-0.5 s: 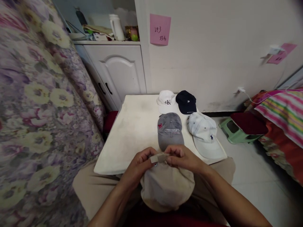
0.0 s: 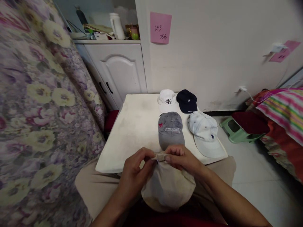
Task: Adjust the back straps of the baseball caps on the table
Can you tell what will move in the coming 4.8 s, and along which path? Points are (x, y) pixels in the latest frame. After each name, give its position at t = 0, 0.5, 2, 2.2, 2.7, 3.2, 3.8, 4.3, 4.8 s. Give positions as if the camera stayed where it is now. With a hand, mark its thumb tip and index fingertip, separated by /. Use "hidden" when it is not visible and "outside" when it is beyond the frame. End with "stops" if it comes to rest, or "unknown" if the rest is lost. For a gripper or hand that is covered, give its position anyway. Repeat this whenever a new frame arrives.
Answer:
beige baseball cap: (168, 184) (168, 188) (166, 186) (166, 186) (166, 187) (164, 182) (149, 162) (136, 138) (134, 153)
left hand: (155, 159)/(156, 161) (156, 160)/(160, 161) (161, 160)/(151, 165) (164, 162)/(161, 157) (163, 164)/(158, 161) (154, 161)/(151, 156) (125, 132)/(127, 135) (120, 117)/(122, 119) (114, 137)/(120, 134)
right hand: (165, 158)/(166, 161) (161, 162)/(156, 157) (168, 148)/(171, 152) (164, 153)/(167, 152) (162, 161)/(166, 161) (174, 142)/(176, 145) (179, 165)/(171, 149) (149, 148)/(153, 134) (150, 153)/(148, 153)

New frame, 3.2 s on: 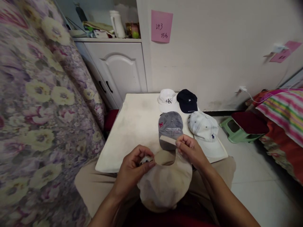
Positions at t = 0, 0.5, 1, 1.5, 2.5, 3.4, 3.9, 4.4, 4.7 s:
beige baseball cap: (165, 182) (150, 162) (137, 137) (135, 153) hidden (128, 117) stops
gray "Always" baseball cap: (171, 127) (171, 127) (171, 127) (171, 127) (171, 127) (171, 127) (171, 127) (171, 138) (172, 139)
left hand: (155, 161)/(151, 156) (126, 132)/(128, 135) (121, 117)/(123, 118) (114, 136)/(120, 134) unknown
right hand: (175, 141)/(176, 145) (180, 165)/(171, 149) (149, 148)/(153, 133) (151, 153)/(148, 153) (149, 156)/(149, 155) (151, 156)/(152, 155) (184, 135)/(185, 134) (183, 130)/(178, 130) (188, 132)/(183, 133)

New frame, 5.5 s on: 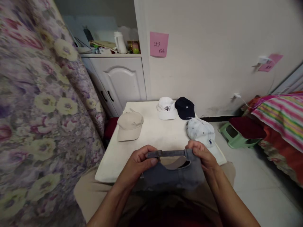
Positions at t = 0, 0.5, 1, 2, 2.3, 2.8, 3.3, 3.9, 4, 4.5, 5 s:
gray "Always" baseball cap: (173, 173) (170, 179) (169, 181) (167, 181) (167, 181) (167, 179) (166, 181) (164, 179) (164, 179) (162, 180) (166, 183)
left hand: (159, 160)/(158, 156) (166, 164)/(166, 163) (168, 168)/(165, 168) (165, 165)/(163, 169) (163, 163)/(164, 166) (162, 160)/(160, 164) (162, 165)/(161, 168) (162, 160)/(160, 163) (161, 160)/(160, 163) (156, 159)/(157, 160) (158, 167)/(159, 167)
right hand: (192, 150)/(188, 152) (185, 157)/(180, 148) (167, 174)/(170, 166) (169, 169)/(167, 166) (166, 165)/(164, 163) (167, 163)/(167, 159) (165, 171)/(164, 167) (163, 166)/(165, 162) (163, 166)/(163, 161) (161, 168)/(159, 163) (161, 164)/(163, 163)

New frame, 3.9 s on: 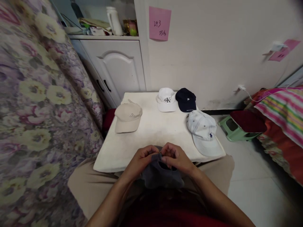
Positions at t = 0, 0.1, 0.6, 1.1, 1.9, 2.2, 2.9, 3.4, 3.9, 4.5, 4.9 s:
left hand: (160, 153)/(158, 156) (159, 153)/(158, 156) (154, 152)/(155, 153) (156, 160)/(157, 160) (154, 160)/(156, 163) (153, 160)/(156, 163) (153, 158)/(155, 159) (153, 159)/(155, 161) (155, 160)/(156, 163) (157, 161)/(155, 162) (158, 161)/(155, 157)
right hand: (162, 159)/(163, 155) (161, 159)/(161, 154) (159, 161)/(157, 156) (160, 157)/(161, 156) (161, 160)/(158, 156) (161, 160)/(157, 157) (158, 156)/(158, 155) (159, 157)/(160, 157) (160, 158)/(161, 158) (162, 158)/(163, 155) (161, 155)/(163, 156)

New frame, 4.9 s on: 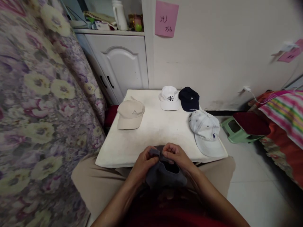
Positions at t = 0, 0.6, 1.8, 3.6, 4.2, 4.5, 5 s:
gray "Always" baseball cap: (165, 173) (164, 172) (162, 167) (128, 98) (127, 113) (128, 114) (127, 97)
left hand: (160, 159)/(157, 154) (158, 155)/(156, 151) (140, 168)/(159, 152) (120, 104)/(117, 100) (112, 119)/(112, 119) (115, 124)/(116, 124) (120, 106)/(119, 103)
right hand: (163, 154)/(165, 154) (169, 147)/(170, 148) (176, 136)/(168, 137) (160, 156)/(159, 155) stops

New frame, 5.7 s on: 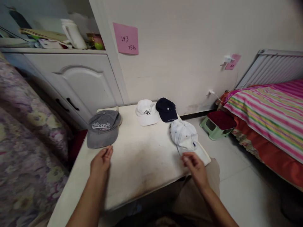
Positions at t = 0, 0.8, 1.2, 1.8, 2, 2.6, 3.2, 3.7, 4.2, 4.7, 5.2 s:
light blue polo baseball cap: (187, 139) (184, 142) (161, 163) (155, 199) (157, 207) outside outside outside outside outside outside
left hand: (108, 149)/(106, 145) (177, 151)/(178, 152) unknown
right hand: (184, 159)/(183, 158) (204, 157)/(205, 154) (179, 187)/(180, 173) (168, 178)/(164, 173) (171, 159)/(161, 154) (181, 188)/(182, 185) (142, 224)/(135, 206) (139, 208)/(135, 201) (138, 218)/(135, 207) (135, 218)/(133, 207) (138, 208)/(137, 197)

